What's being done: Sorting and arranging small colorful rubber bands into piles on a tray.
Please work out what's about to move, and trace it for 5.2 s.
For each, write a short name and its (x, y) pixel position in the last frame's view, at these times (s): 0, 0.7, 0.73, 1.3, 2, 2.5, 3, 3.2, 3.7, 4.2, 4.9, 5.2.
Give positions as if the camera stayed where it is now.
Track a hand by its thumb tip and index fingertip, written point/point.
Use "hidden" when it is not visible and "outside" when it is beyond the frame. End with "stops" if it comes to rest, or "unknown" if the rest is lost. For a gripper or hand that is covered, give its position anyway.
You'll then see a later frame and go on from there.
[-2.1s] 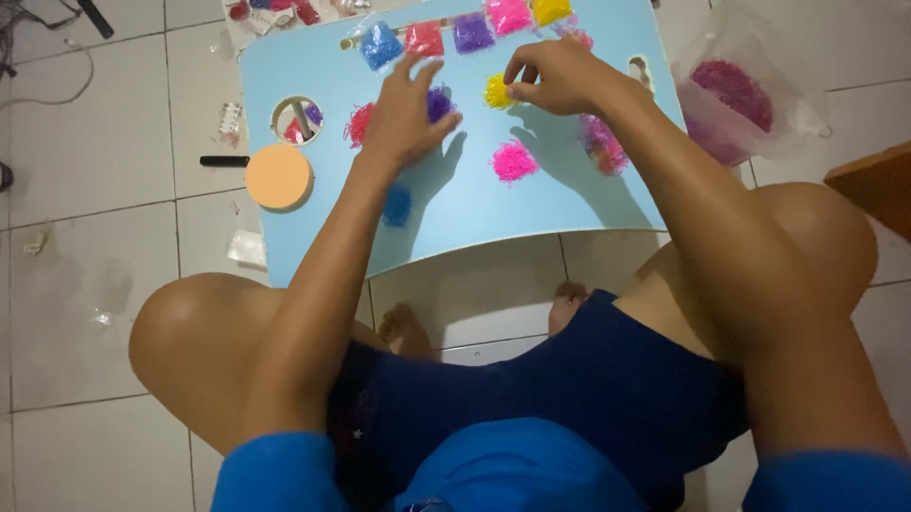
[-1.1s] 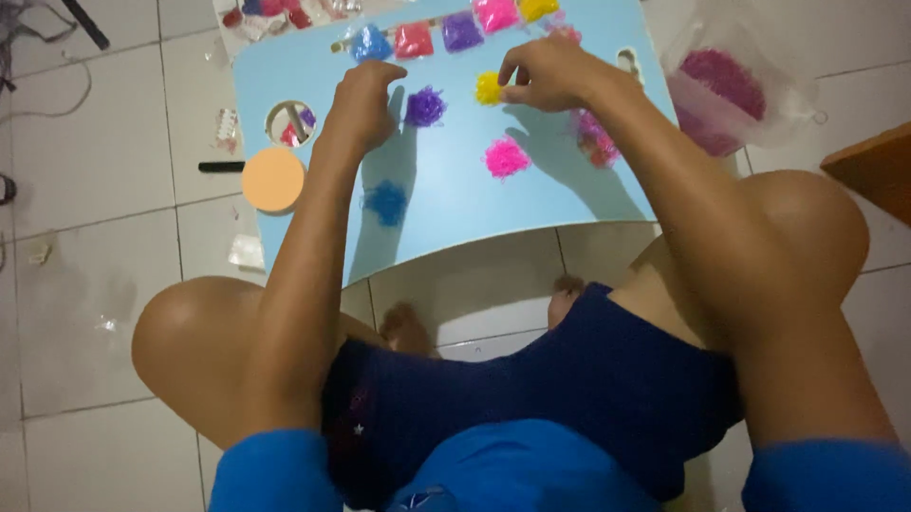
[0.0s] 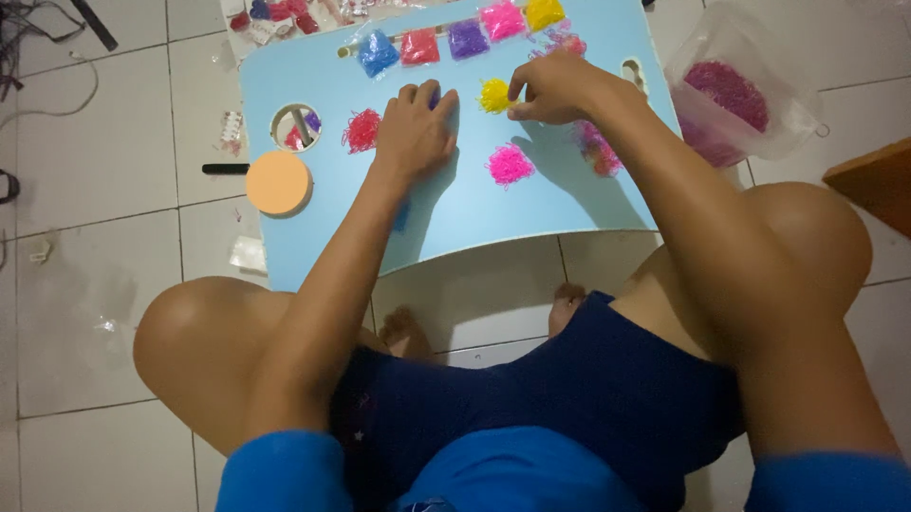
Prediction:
left hand: (452, 135)/(452, 97) (435, 117)/(437, 112) stops
right hand: (508, 114)/(512, 99) (601, 58)/(578, 52) (593, 64)/(577, 56) (573, 81)/(575, 73) (589, 63)/(586, 65) (547, 65)/(546, 65) (587, 68)/(586, 56) (584, 67)/(587, 55) (573, 74)/(580, 60) (574, 66)/(579, 57) (513, 69)/(513, 69) (521, 112)/(511, 82)

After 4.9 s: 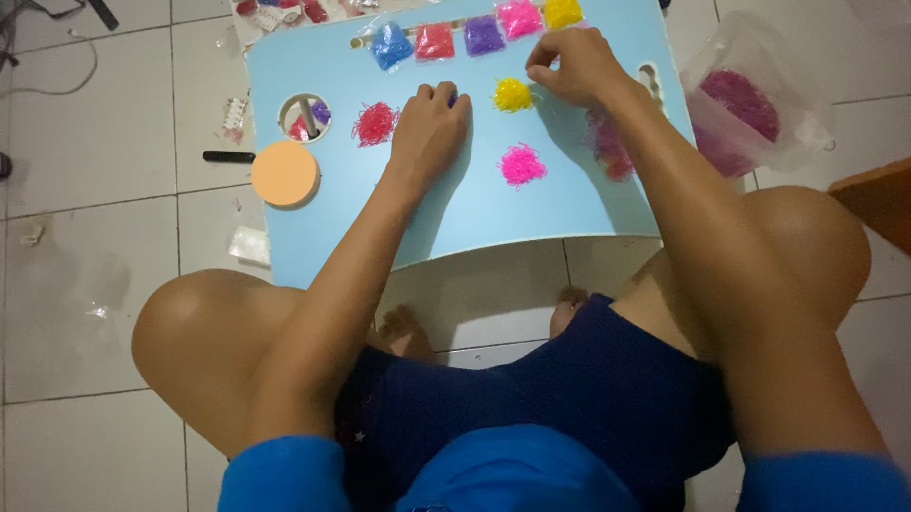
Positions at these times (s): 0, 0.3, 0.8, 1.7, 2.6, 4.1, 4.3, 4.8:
small pink rubber band: hidden hidden hidden hidden hidden hidden (579, 128) (516, 119)
left hand: (451, 114)/(454, 110) (447, 115)/(450, 114) (458, 110)/(461, 84) (533, 192)/(546, 143) (493, 146)/(497, 100) (512, 200)/(541, 156) (517, 190)/(539, 137) (516, 117)/(516, 135)
right hand: (530, 70)/(530, 70) (534, 113)/(525, 83) (506, 134)/(481, 71) (595, 56)/(572, 51) (589, 134)/(589, 144) (591, 140)/(585, 126) (591, 130)/(581, 127) (522, 121)/(519, 113)

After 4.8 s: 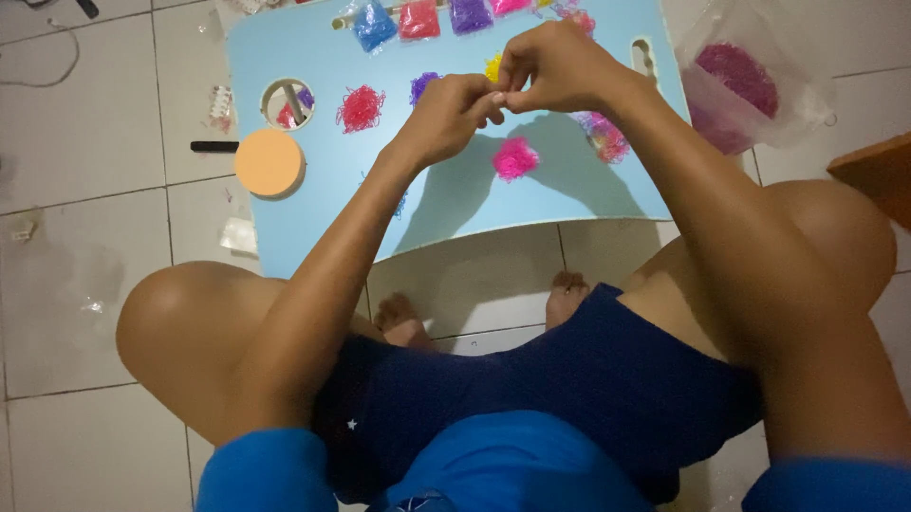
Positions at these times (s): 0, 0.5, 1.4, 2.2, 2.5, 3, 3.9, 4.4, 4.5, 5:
small pink rubber band: (504, 100) (491, 98) (485, 168) (491, 171) hidden hidden hidden hidden hidden hidden
small red rubber band: hidden hidden hidden (561, 76) (514, 87) hidden hidden hidden hidden hidden
left hand: (503, 97)/(505, 117) (488, 97)/(488, 111) (483, 167)/(460, 160) (492, 180)/(465, 164) (519, 113)/(510, 91) (377, 86)/(383, 84) (381, 82)/(368, 58) (407, 99)/(369, 71) (407, 98)/(370, 75) (404, 102)/(367, 78)
right hand: (510, 102)/(506, 94) (521, 108)/(502, 94) (591, 94)/(582, 83) (567, 80)/(561, 76) (517, 91)/(521, 87) (528, 93)/(526, 82) (594, 66)/(570, 53) (594, 83)/(574, 63) stops

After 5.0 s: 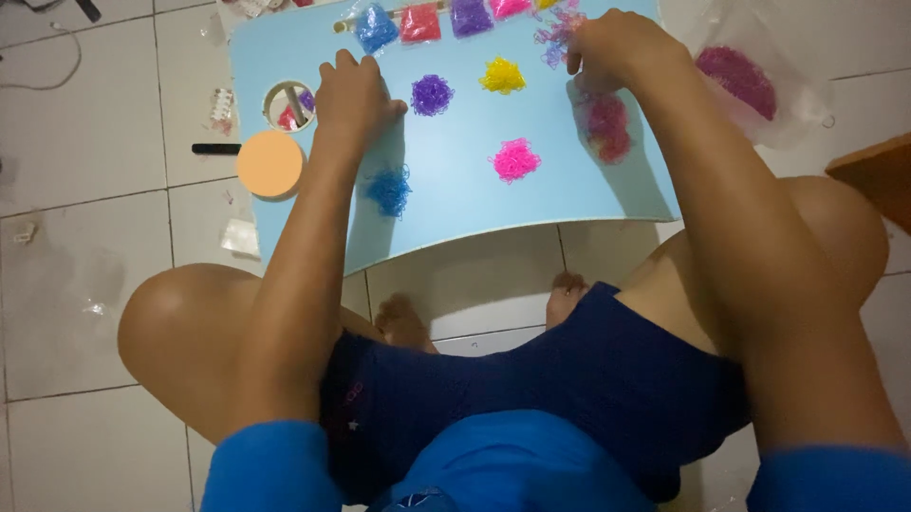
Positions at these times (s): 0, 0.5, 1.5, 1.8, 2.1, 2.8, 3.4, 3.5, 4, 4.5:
left hand: (404, 105)/(368, 81) (383, 146)/(389, 81) (351, 130)/(381, 106) (356, 139)/(380, 107) (361, 134)/(382, 95) (357, 119)/(385, 97) (364, 131)/(384, 89) (361, 122)/(383, 91) stops
right hand: (591, 86)/(572, 69) (587, 85)/(572, 68) (588, 82)/(572, 68) (591, 89)/(571, 71) (603, 70)/(577, 58) (632, 69)/(585, 59) (618, 79)/(603, 65) (615, 81)/(597, 73) (594, 98)/(590, 84) (604, 92)/(589, 80)

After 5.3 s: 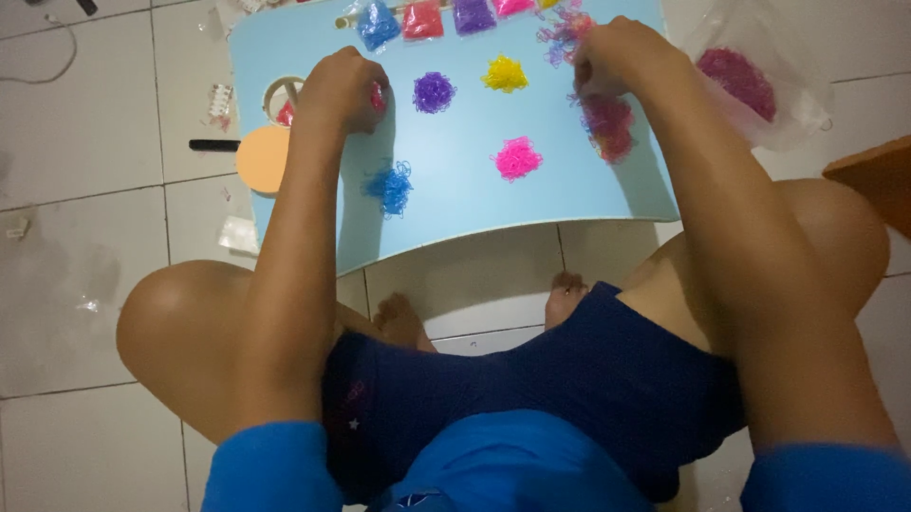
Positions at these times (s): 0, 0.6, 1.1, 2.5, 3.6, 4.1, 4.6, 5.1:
small purple rubber band: hidden hidden hidden hidden hidden hidden (571, 66) (531, 74)
left hand: (365, 115)/(386, 87) (363, 52)/(348, 0) unknown
right hand: (593, 95)/(582, 91) (594, 82)/(600, 75) (615, 53)/(600, 30) (604, 40)/(599, 42) (600, 64)/(592, 56) (585, 81)/(579, 68) (580, 67)/(593, 65) (537, 70)/(538, 72)

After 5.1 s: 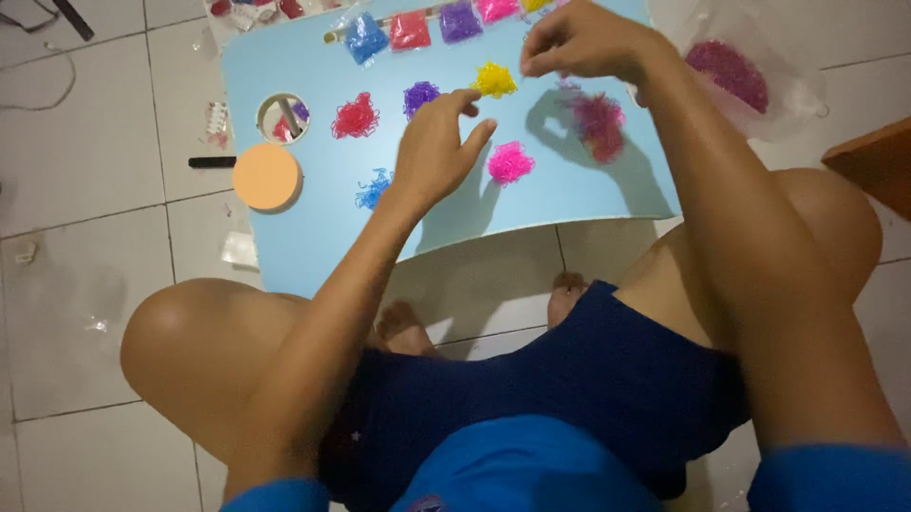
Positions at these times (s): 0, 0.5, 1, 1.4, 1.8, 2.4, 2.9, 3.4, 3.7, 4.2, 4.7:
small purple rubber band: (522, 73) (490, 83) (428, 94) hidden hidden hidden hidden hidden hidden hidden hidden
left hand: (489, 119)/(480, 96) (491, 94)/(496, 86) (417, 95)/(423, 107) (409, 92)/(410, 101) (418, 82)/(411, 83) (425, 81)/(417, 75) (471, 114)/(473, 108) (543, 184)/(544, 140) (525, 180)/(528, 130) (525, 197)/(523, 129) (537, 168)/(527, 147)
right hand: (528, 68)/(529, 70) (493, 84)/(494, 94) (570, 66)/(557, 64) (604, 67)/(586, 63) (610, 91)/(601, 87) (606, 85)/(621, 83) (548, 59)/(559, 66) (542, 45)/(541, 52) (559, 86)/(546, 82) (540, 83)/(519, 86) (576, 103)/(571, 87)

